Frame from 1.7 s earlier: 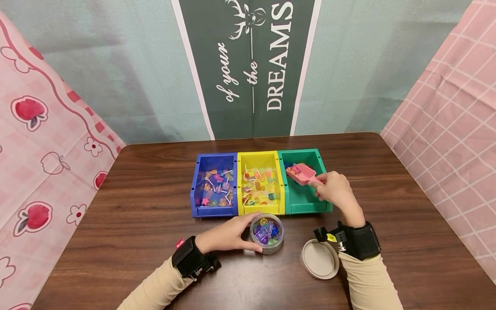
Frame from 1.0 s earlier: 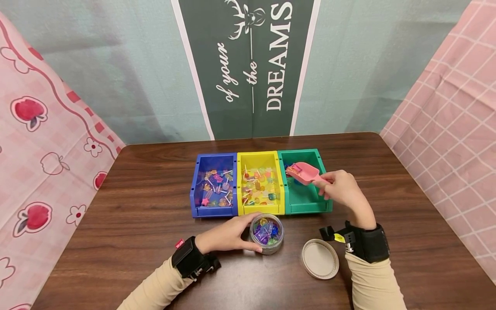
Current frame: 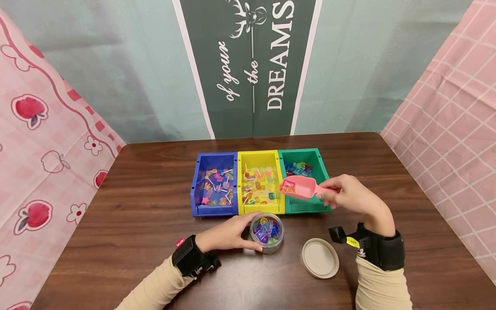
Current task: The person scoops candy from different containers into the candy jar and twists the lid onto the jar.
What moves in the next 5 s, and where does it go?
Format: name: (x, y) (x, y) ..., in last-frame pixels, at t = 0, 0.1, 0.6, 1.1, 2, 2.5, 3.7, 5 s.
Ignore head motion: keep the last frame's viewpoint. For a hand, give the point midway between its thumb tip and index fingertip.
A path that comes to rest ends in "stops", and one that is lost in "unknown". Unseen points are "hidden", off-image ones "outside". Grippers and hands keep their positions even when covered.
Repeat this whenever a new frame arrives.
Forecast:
pink plastic scoop: (307, 189) (305, 193) (300, 209) (297, 215) (298, 212) (294, 215) (309, 204) (304, 185)
bunch of pink and orange candies: (288, 186) (287, 193) (280, 216) (280, 224) hidden hidden hidden hidden
right hand: (323, 199) (322, 202) (316, 218) (313, 221) (312, 216) (306, 222) (324, 210) (317, 186)

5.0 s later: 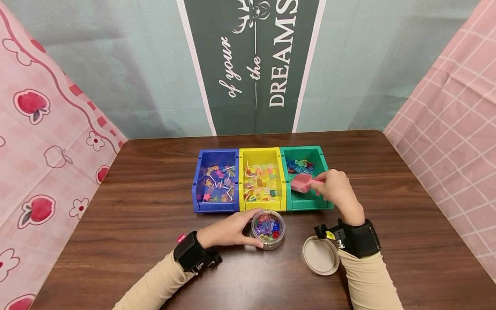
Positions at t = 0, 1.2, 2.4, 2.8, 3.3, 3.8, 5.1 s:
pink plastic scoop: (305, 183) (302, 178) (312, 169) (313, 171) (307, 188) (305, 209) (303, 210)
pale green translucent candy: hidden hidden (296, 163) (294, 166) (285, 189) (285, 218) hidden
right hand: (318, 184) (312, 185) (327, 181) (329, 183) (324, 198) (320, 216) (317, 215)

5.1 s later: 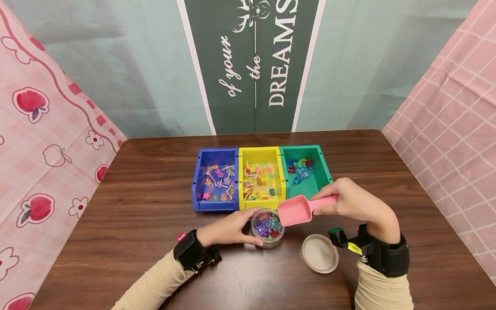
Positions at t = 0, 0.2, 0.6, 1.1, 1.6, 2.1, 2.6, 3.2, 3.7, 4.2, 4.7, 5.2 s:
pink plastic scoop: (302, 208) (305, 206) (306, 201) (317, 193) stops
right hand: (317, 213) (318, 212) (321, 206) (332, 197) (330, 196) (333, 202) (334, 209) (336, 220) (343, 246) (322, 259) stops

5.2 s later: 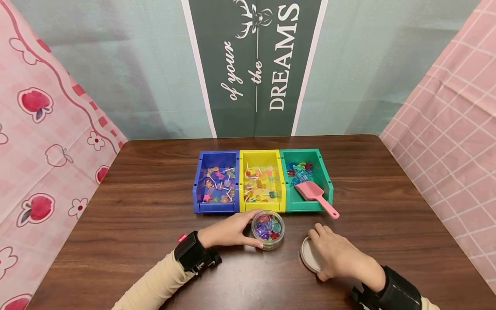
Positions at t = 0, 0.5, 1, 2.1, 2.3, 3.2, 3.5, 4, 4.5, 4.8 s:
round beige jar lid: (316, 255) (308, 243) (299, 217) (275, 218) (274, 220) (268, 225) stops
right hand: (321, 263) (312, 248) (299, 220) (280, 219) (279, 222) (269, 229) (266, 229) (270, 230) stops

